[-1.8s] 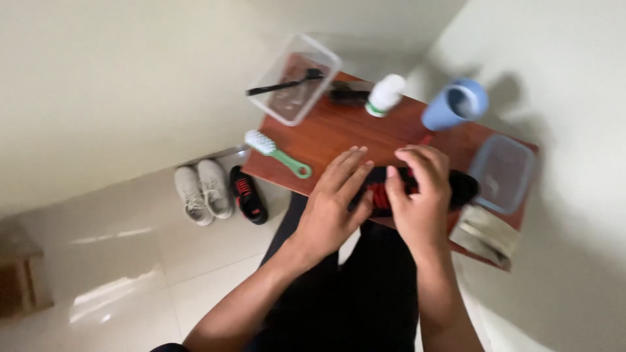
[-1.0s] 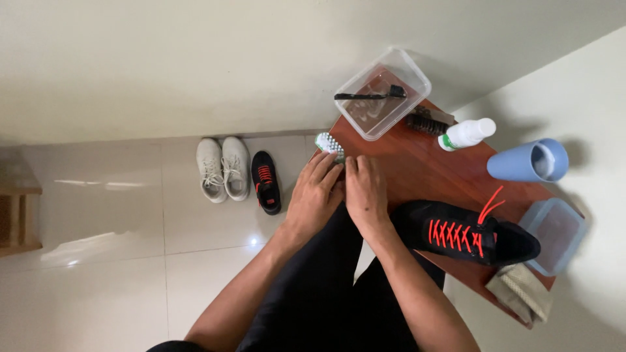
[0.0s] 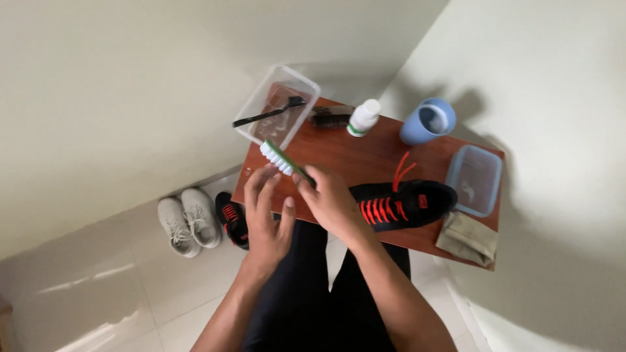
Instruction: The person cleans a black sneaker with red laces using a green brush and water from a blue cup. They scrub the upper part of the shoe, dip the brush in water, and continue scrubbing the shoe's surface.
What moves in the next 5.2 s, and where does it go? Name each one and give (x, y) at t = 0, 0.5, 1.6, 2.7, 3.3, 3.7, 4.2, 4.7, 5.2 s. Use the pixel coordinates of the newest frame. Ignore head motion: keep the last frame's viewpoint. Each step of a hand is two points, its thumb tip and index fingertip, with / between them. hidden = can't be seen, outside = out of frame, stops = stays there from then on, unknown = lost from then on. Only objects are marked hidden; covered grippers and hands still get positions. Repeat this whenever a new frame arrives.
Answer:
green brush with white bristles: (288, 164) (470, 150) (466, 172) (486, 177) (475, 185) (482, 192) (515, 186) (532, 172) (517, 151)
left hand: (288, 197)/(280, 174) (451, 186)/(457, 156) (471, 188)/(454, 192) (466, 192)/(464, 192) (457, 196)/(455, 197) (456, 180)/(457, 176) (474, 179)/(470, 169) (459, 188)/(457, 179) (457, 171)/(457, 163)
right hand: (294, 177)/(294, 174) (459, 169)/(461, 152) (453, 192)/(459, 172) (477, 186)/(476, 185) (462, 198)/(465, 182) (482, 209)/(474, 206) (507, 199)/(494, 205) (514, 178)/(502, 182) (507, 161)/(490, 168)

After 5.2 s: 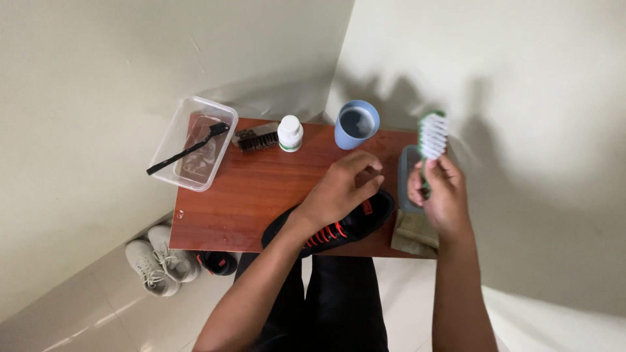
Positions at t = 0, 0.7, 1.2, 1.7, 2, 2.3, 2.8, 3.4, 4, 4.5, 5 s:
green brush with white bristles: (429, 154) (345, 173) (378, 142) (380, 122) (373, 119) (384, 121) (387, 120) (387, 126) (381, 127) stops
left hand: (381, 180)/(381, 171) (337, 189)/(333, 181) (328, 186)/(325, 174) (341, 170)/(340, 161) (336, 166)/(334, 160) (336, 167)/(335, 160) (385, 138)/(384, 122) (376, 145)/(376, 131) (360, 146)/(361, 132) stops
right hand: (434, 158)/(420, 166) (339, 185)/(330, 186) (379, 156)/(375, 164) (393, 129)/(392, 120) (381, 124)/(381, 117) (400, 125)/(398, 120) (405, 132)/(398, 130) (398, 146)/(394, 148) (386, 146)/(385, 155) (390, 151)/(383, 153) (388, 150)/(380, 157)

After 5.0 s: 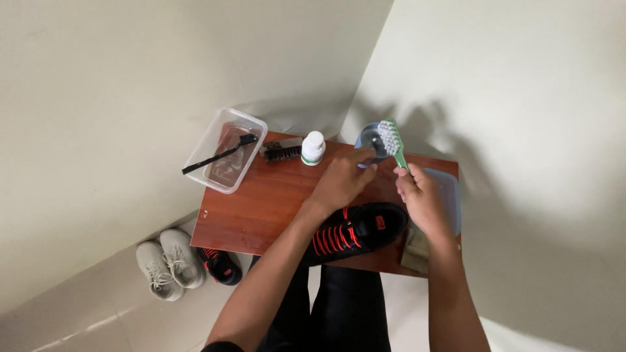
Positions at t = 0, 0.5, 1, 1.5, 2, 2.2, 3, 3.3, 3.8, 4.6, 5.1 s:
green brush with white bristles: (397, 153) (399, 151) (400, 153) (397, 156) (397, 153) (401, 152) (399, 159) (399, 163) (420, 155) (410, 220) (412, 222)
black sneaker with red laces: (346, 234) (346, 234) (346, 234) (346, 234) (346, 234) (346, 234) (348, 234) (348, 232) (349, 232) (347, 227) (325, 226)
left hand: (376, 165)/(378, 154) (377, 166)/(380, 154) (377, 167)/(376, 154) (381, 170)/(379, 153) (373, 162)/(375, 152) (372, 168)/(373, 154) (381, 228)/(384, 218) (375, 256)/(371, 230) (368, 239)/(357, 223) (360, 250)/(340, 195) (309, 250)/(321, 202)
right hand: (403, 171)/(394, 177) (402, 172)/(394, 176) (404, 172)/(397, 179) (403, 173)/(396, 176) (402, 171)/(398, 166) (404, 176)/(402, 173) (405, 177)/(401, 172) (402, 180)/(399, 176) (425, 176)/(417, 172) (417, 232)/(401, 227) (426, 234)/(417, 226)

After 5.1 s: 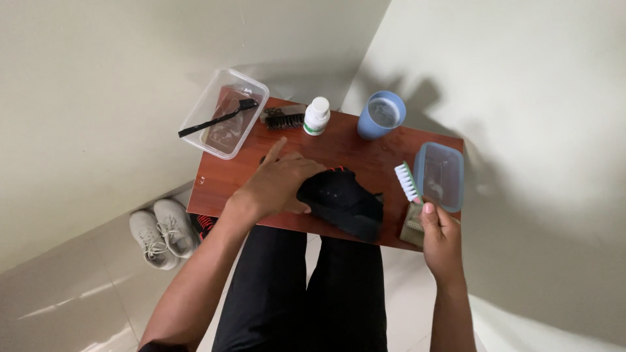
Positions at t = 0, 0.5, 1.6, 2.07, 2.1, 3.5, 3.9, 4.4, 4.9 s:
green brush with white bristles: (414, 195) (394, 198) (363, 216) (362, 205) (362, 205) (363, 208) (366, 218) (361, 201) (364, 227)
black sneaker with red laces: (325, 196) (325, 190) (323, 179) (323, 178) (324, 179) (325, 176) (328, 175) (323, 178) (324, 180)
left hand: (308, 218)/(323, 170) (345, 229)/(323, 172) (356, 241)/(331, 172) (353, 244)/(335, 174) stops
right hand: (428, 207)/(418, 199) (408, 214)/(402, 207) (364, 240)/(363, 215) (360, 221)/(364, 192) (359, 219)/(363, 191) (363, 224)/(367, 200) (364, 236)/(369, 209) (361, 214)/(367, 190) (365, 244)/(367, 217)

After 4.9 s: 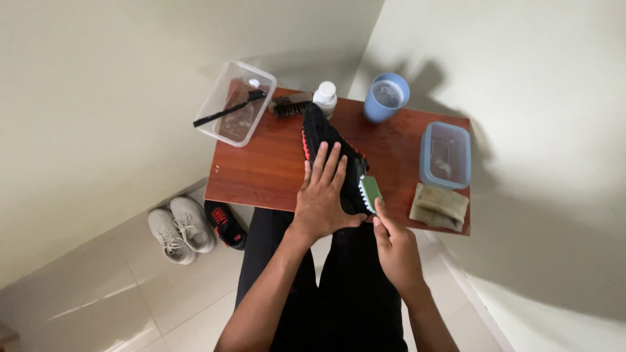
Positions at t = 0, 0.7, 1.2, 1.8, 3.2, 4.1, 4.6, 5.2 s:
green brush with white bristles: (375, 205) (377, 209) (369, 181) (369, 192) (370, 189) (369, 184) (374, 206) (372, 195)
right hand: (376, 221)/(376, 195) (380, 227)/(379, 203) (369, 194)/(370, 173) (371, 208)/(373, 184) (374, 200)/(373, 177) (368, 194)/(370, 174) (373, 220)/(375, 198) (372, 211)/(373, 186)

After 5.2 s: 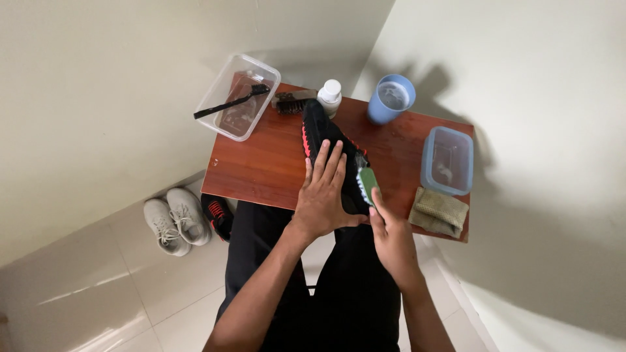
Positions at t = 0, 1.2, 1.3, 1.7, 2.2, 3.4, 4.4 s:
green brush with white bristles: (373, 198) (379, 212) (378, 203) (370, 167) (380, 211) (370, 178) (370, 180)
right hand: (372, 213)/(374, 189) (378, 219)/(380, 198) (377, 214)/(381, 194) (369, 172)/(374, 154) (382, 226)/(384, 203) (369, 186)/(375, 165) (371, 193)/(376, 170)

